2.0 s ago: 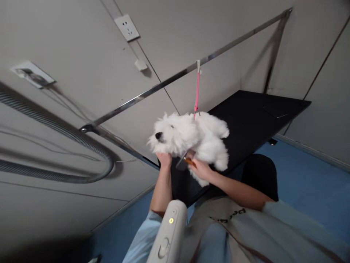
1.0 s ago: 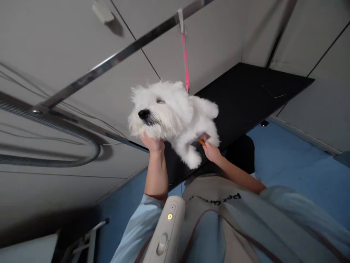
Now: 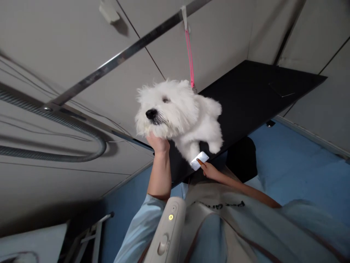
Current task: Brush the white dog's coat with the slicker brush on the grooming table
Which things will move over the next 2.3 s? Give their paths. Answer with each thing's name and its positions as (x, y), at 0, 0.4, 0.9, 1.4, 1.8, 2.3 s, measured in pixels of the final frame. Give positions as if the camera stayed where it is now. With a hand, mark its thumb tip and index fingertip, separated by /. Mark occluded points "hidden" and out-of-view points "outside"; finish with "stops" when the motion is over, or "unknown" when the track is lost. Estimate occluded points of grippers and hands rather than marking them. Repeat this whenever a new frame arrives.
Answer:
slicker brush with wooden handle: (200, 161) (194, 148) (197, 156) (193, 163) (194, 161) (192, 149)
fluffy white dog: (182, 118) (182, 115) (184, 115) (184, 115) (186, 114) (185, 110)
left hand: (153, 123)/(154, 119) (159, 120)/(161, 118) (162, 121)/(163, 122) (161, 117)/(164, 115) (165, 112)/(167, 112) (166, 110)/(170, 111)
right hand: (199, 159)/(198, 163) (194, 154)/(195, 157) (193, 162)/(194, 164) (187, 161)/(190, 163) (188, 160)/(191, 162) (189, 158)/(191, 160)

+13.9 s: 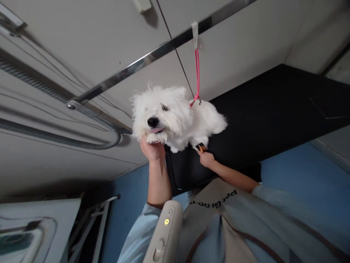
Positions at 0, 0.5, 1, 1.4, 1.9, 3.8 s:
slicker brush with wooden handle: (201, 148) (199, 161) (196, 153) (195, 144) (198, 156) (182, 139)
right hand: (201, 158)/(197, 151) (195, 165)/(194, 155) (195, 160)/(194, 150) (195, 159)/(194, 147) (197, 160)/(195, 149) (193, 154)/(188, 141)

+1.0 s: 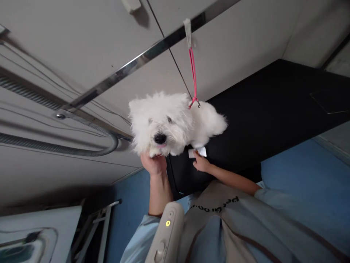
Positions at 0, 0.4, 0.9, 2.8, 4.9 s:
slicker brush with wooden handle: (197, 153) (195, 145) (199, 157) (182, 141) (236, 170)
fluffy white dog: (177, 124) (176, 123) (176, 125) (177, 123) (182, 145)
left hand: (147, 145)/(151, 139) (145, 146)/(150, 143) (142, 144)/(150, 139) (140, 141)/(143, 144) (176, 162)/(189, 164)
right hand: (196, 161)/(195, 150) (195, 160)/(195, 148) (198, 161)/(196, 150) (194, 155)/(188, 143) (226, 171)/(224, 171)

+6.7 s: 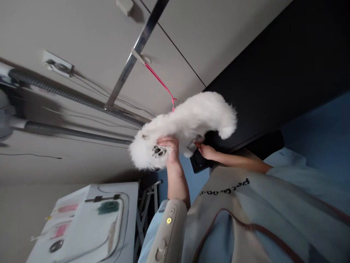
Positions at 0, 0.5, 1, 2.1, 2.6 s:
slicker brush with wooden handle: (196, 145) (209, 142) (199, 154) (209, 138) (186, 122)
left hand: (167, 137)/(162, 142) (170, 140)/(163, 143) (165, 134)/(161, 135) (174, 136)/(171, 141) (184, 154)/(187, 153)
right hand: (197, 150)/(198, 152) (210, 146)/(211, 147) (199, 151)/(200, 154) (206, 139)/(208, 144) (178, 136)/(175, 140)

